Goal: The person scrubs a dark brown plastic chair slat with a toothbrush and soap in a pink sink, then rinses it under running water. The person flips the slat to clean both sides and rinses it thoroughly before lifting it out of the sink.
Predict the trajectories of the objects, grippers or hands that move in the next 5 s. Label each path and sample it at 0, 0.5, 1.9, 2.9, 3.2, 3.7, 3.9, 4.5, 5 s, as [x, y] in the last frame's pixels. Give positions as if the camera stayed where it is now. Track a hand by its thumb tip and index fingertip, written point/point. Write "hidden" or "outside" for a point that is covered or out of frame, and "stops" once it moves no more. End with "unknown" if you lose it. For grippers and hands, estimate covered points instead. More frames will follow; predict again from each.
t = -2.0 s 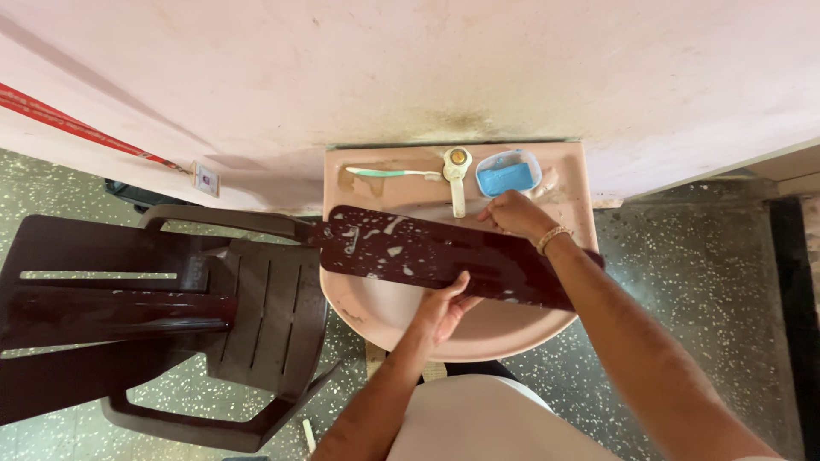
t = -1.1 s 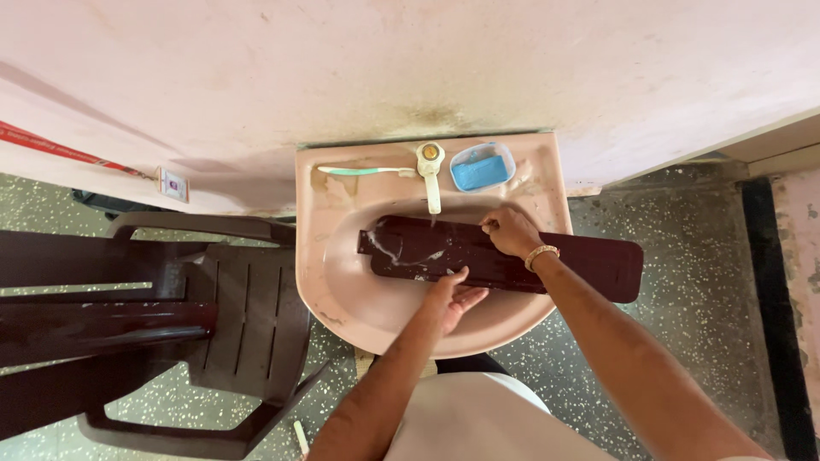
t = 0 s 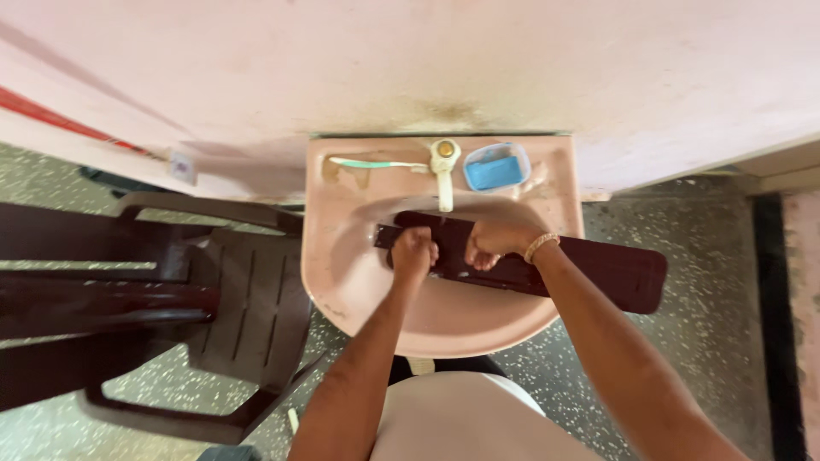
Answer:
dark brown slat (fan blade): [523, 261] [522, 266] [527, 265] [539, 266] [538, 267] [535, 264] [530, 262] [480, 258] [393, 255]
left hand: [428, 239]/[431, 236] [422, 226]/[426, 230] [393, 246]/[383, 231] [420, 257]/[410, 226] [410, 255]/[410, 224] [420, 239]/[394, 216] [418, 228]/[390, 214] [369, 208]/[361, 216] [260, 191]/[254, 222]
right hand: [482, 246]/[478, 260] [457, 212]/[443, 217] [449, 207]/[437, 210] [443, 220]/[428, 221] [448, 221]/[433, 225] [435, 210]/[436, 215] [426, 216]/[432, 222] [466, 223]/[462, 229] [468, 227]/[465, 220]

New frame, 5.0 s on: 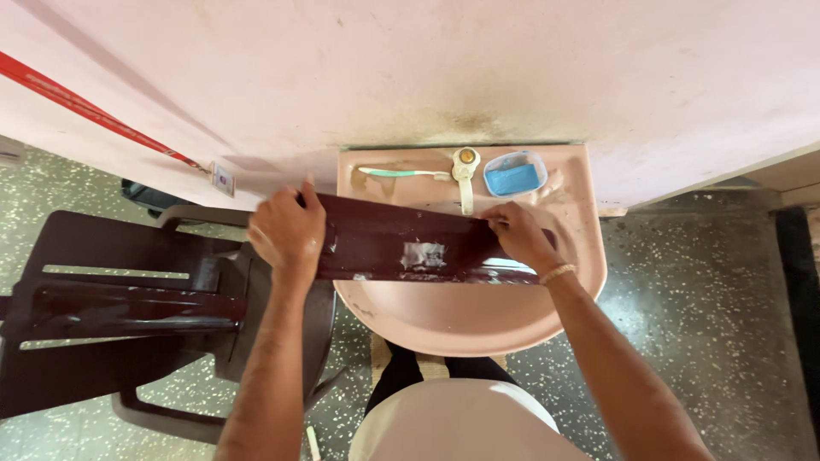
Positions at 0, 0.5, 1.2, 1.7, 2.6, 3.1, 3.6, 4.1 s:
dark brown slat (fan blade): [420, 245] [364, 225] [389, 227] [400, 213] [379, 225] [386, 222] [398, 218] [378, 214]
left hand: [306, 180]/[299, 209] [287, 154]/[277, 181] [334, 146]/[321, 149] [382, 122]/[347, 150] [232, 120]/[256, 178] [265, 132]/[255, 105] [332, 149]/[326, 129] [283, 151]/[301, 141]
right hand: [489, 223]/[486, 216] [463, 201]/[456, 201] [408, 192]/[391, 201] [477, 207]/[468, 207] [466, 217]/[462, 217] [466, 206]/[464, 204] [410, 187]/[384, 184] [478, 211]/[471, 212]

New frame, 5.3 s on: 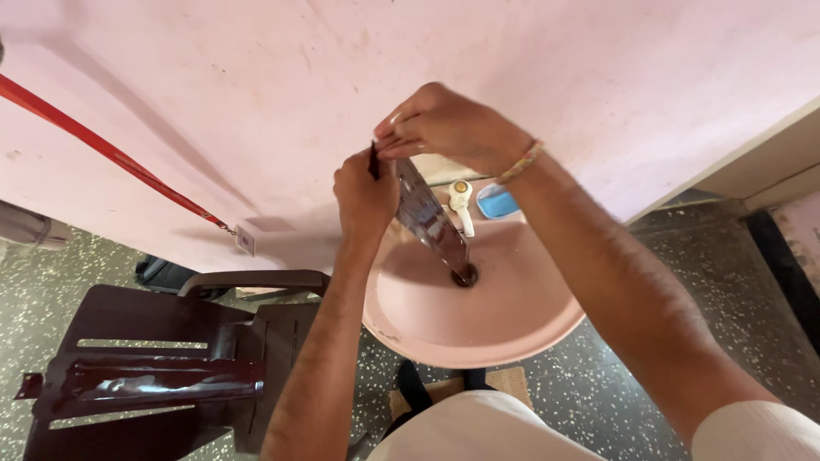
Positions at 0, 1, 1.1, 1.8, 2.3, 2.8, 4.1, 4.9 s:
dark brown slat (fan blade): [420, 211] [389, 239] [387, 243] [411, 227] [415, 214] [443, 224] [485, 178] [525, 197]
white tap knob with gold cap: [460, 188] [460, 188] [460, 188] [460, 189] [459, 189] [462, 188] [506, 133] hidden
left hand: [383, 153]/[384, 162] [305, 197]/[312, 221] [304, 199]/[308, 225] [359, 159]/[356, 179] [382, 148]/[378, 166] [435, 156]/[420, 177] [494, 142]/[479, 144] [519, 83]/[505, 75]
right hand: [389, 126]/[373, 137] [466, 235]/[464, 233] [464, 238]/[463, 236] [402, 157]/[385, 157] [477, 197]/[453, 195] [449, 191]/[462, 181] [514, 250]/[509, 246] [542, 189]/[545, 183]

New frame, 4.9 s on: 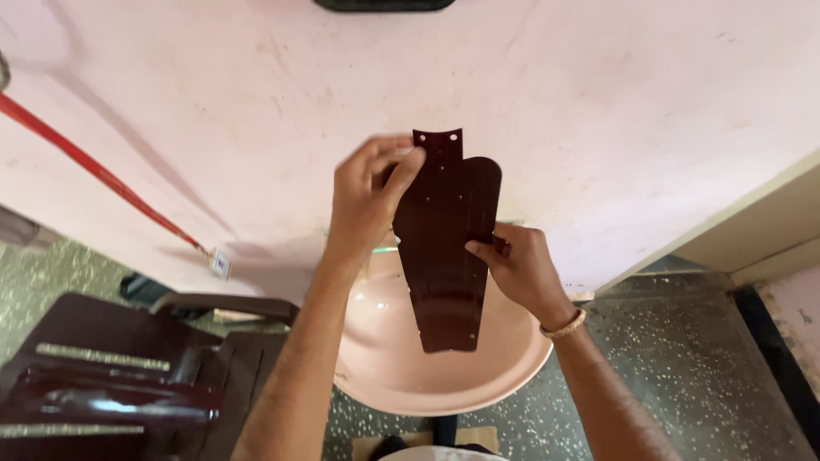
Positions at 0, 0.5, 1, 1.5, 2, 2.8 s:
dark brown slat (fan blade): [443, 250] [428, 269] [435, 277] [456, 269] [462, 265] [440, 263]
left hand: [422, 151]/[418, 142] [379, 184]/[380, 222] [382, 184]/[382, 228] [401, 181]/[407, 220] [407, 181]/[405, 221] [384, 226]/[395, 235]
right hand: [470, 244]/[475, 238] [456, 264]/[459, 253] [463, 268]/[469, 256] [481, 262]/[488, 254] [484, 259]/[493, 249] [461, 260]/[469, 249]

